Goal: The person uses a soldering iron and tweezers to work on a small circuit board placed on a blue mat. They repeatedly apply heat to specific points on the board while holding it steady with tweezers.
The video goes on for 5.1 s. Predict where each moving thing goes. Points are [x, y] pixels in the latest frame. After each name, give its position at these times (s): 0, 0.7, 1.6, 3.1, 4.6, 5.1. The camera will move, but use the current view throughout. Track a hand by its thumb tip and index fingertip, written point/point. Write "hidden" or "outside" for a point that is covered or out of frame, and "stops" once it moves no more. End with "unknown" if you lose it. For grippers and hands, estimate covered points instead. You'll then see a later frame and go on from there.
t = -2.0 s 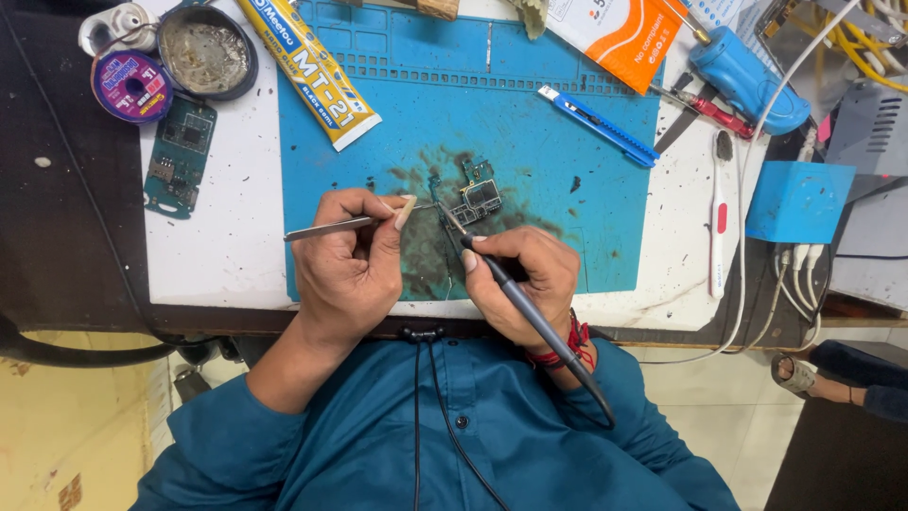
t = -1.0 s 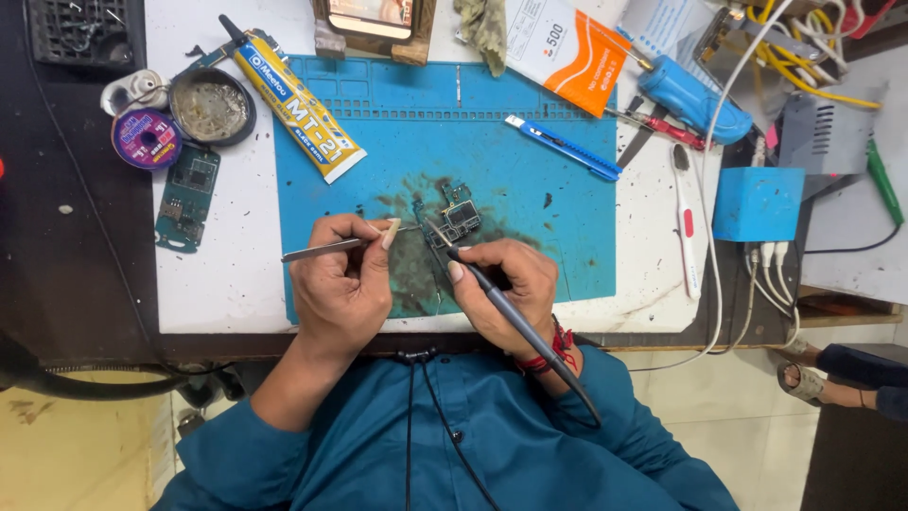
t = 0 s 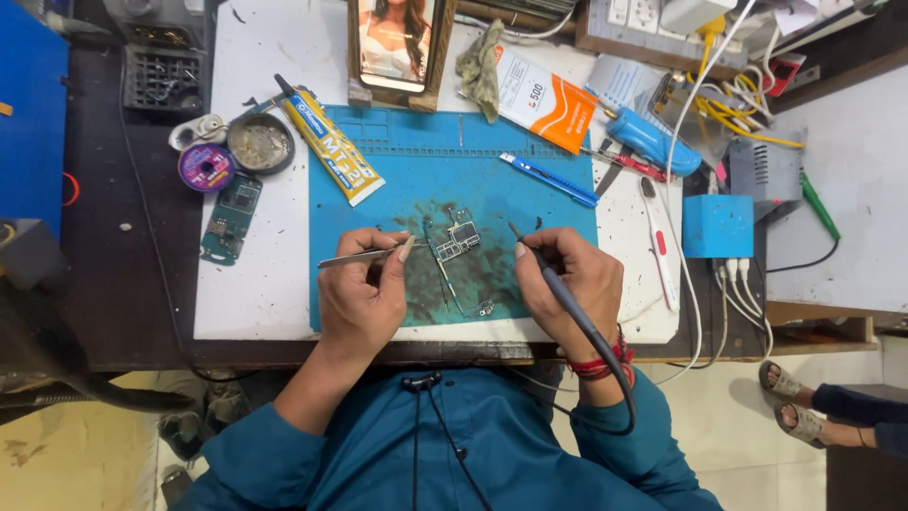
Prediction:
grey soldering iron: [560, 291] [572, 293] [487, 260] [507, 312] stops
metal tweezers: [370, 255] [366, 262] [363, 263] [392, 269] stops
small circuit board with metal shields: [457, 241] [457, 241] [440, 236] [424, 247] stops
left hand: [404, 247]/[391, 242] [402, 251]/[387, 243] [399, 257]/[380, 252] [425, 260]/[413, 256] stops
right hand: [523, 246]/[532, 242] [532, 252]/[541, 249] [447, 252]/[466, 200] [469, 281]/[479, 270] stops

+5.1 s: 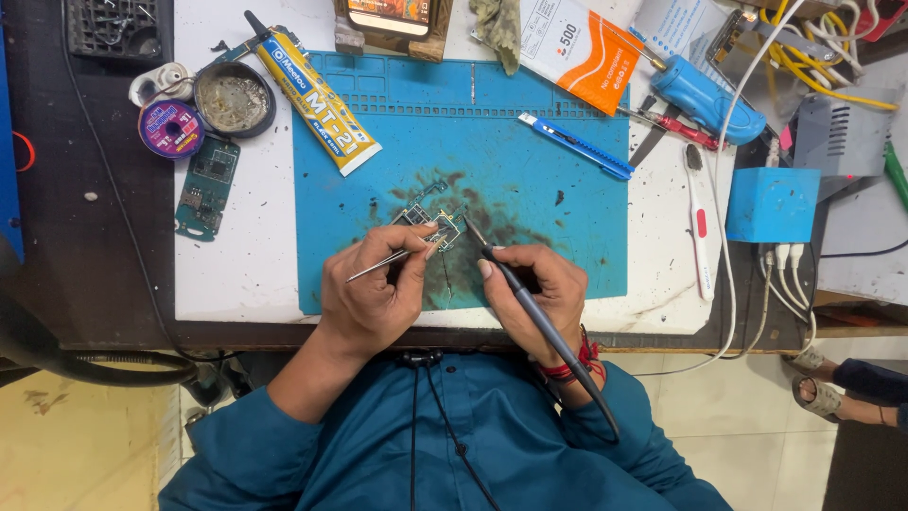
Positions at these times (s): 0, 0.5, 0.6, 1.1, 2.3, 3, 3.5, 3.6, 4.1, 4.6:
grey soldering iron: [522, 301] [527, 300] [524, 298] [570, 305] outside outside stops
metal tweezers: [387, 261] [395, 258] [394, 258] [396, 250] hidden [346, 197] stops
banknote: hidden hidden hidden hidden hidden hidden [435, 193] [473, 238] [512, 280] [533, 285]
wooden desk drawer: hidden hidden hidden hidden hidden hidden hidden hidden [356, 328] [336, 366]
left hand: [431, 245]/[416, 240] [433, 245]/[420, 241] [433, 246]/[420, 242] [428, 248]/[414, 245] [291, 317]/[277, 292] [317, 268]/[283, 236] [360, 365]/[348, 352] [360, 376]/[351, 368] [291, 354]/[280, 337] [286, 415]/[276, 415]
right hand: [486, 266]/[499, 254] [490, 265]/[501, 255] [489, 266]/[500, 255] [536, 258]/[545, 251] outside outside [432, 198]/[418, 178] [476, 234]/[467, 217] [524, 269]/[521, 246] [536, 284]/[533, 267]

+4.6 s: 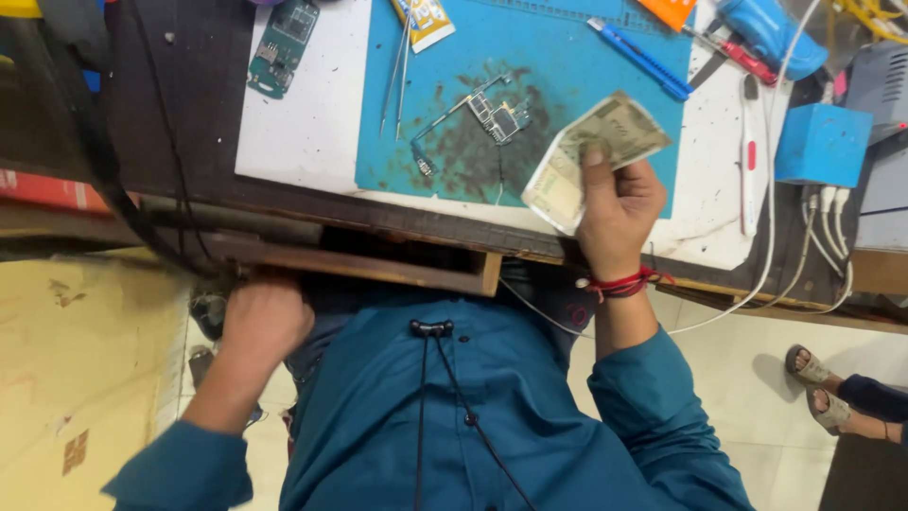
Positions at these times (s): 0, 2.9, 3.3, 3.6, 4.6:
metal tweezers: [397, 78] [393, 39] [568, 142] [652, 125] [576, 109]
small circuit board with metal shields: [495, 116] [495, 116] [495, 116] [495, 116] [490, 92]
left hand: [299, 303]/[289, 302] [406, 21]/outside [529, 122]/[532, 72] [519, 99]/[497, 10] [513, 85]/[509, 42]
right hand: [593, 152]/[590, 139] outside [571, 108]/[562, 86] [622, 73]/[630, 66] [555, 47]/[565, 24]

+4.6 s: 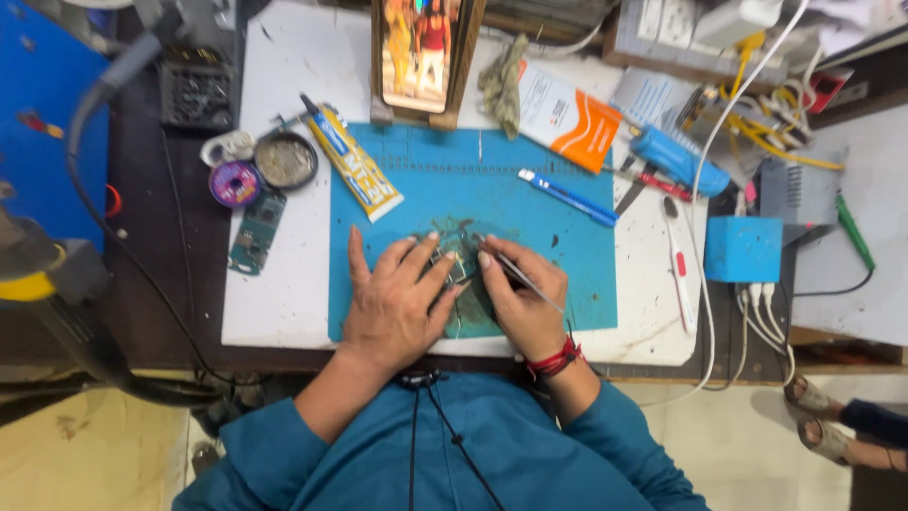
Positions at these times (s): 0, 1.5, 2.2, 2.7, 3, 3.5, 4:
metal tweezers: [519, 277] [532, 279] [560, 263] [573, 269] [561, 267] [516, 277] [443, 299]
left hand: [457, 289]/[449, 256] [453, 295]/[441, 288] [455, 304]/[445, 296] [459, 298]/[437, 249] [465, 298]/[449, 250] [457, 305]/[446, 297] [452, 340]/[443, 266]
right hand: [486, 257]/[491, 238] [514, 280]/[520, 273] [542, 262]/[542, 250] [581, 261]/[541, 263] [558, 259]/[534, 259] [532, 266]/[498, 274] [428, 319]/[417, 320]

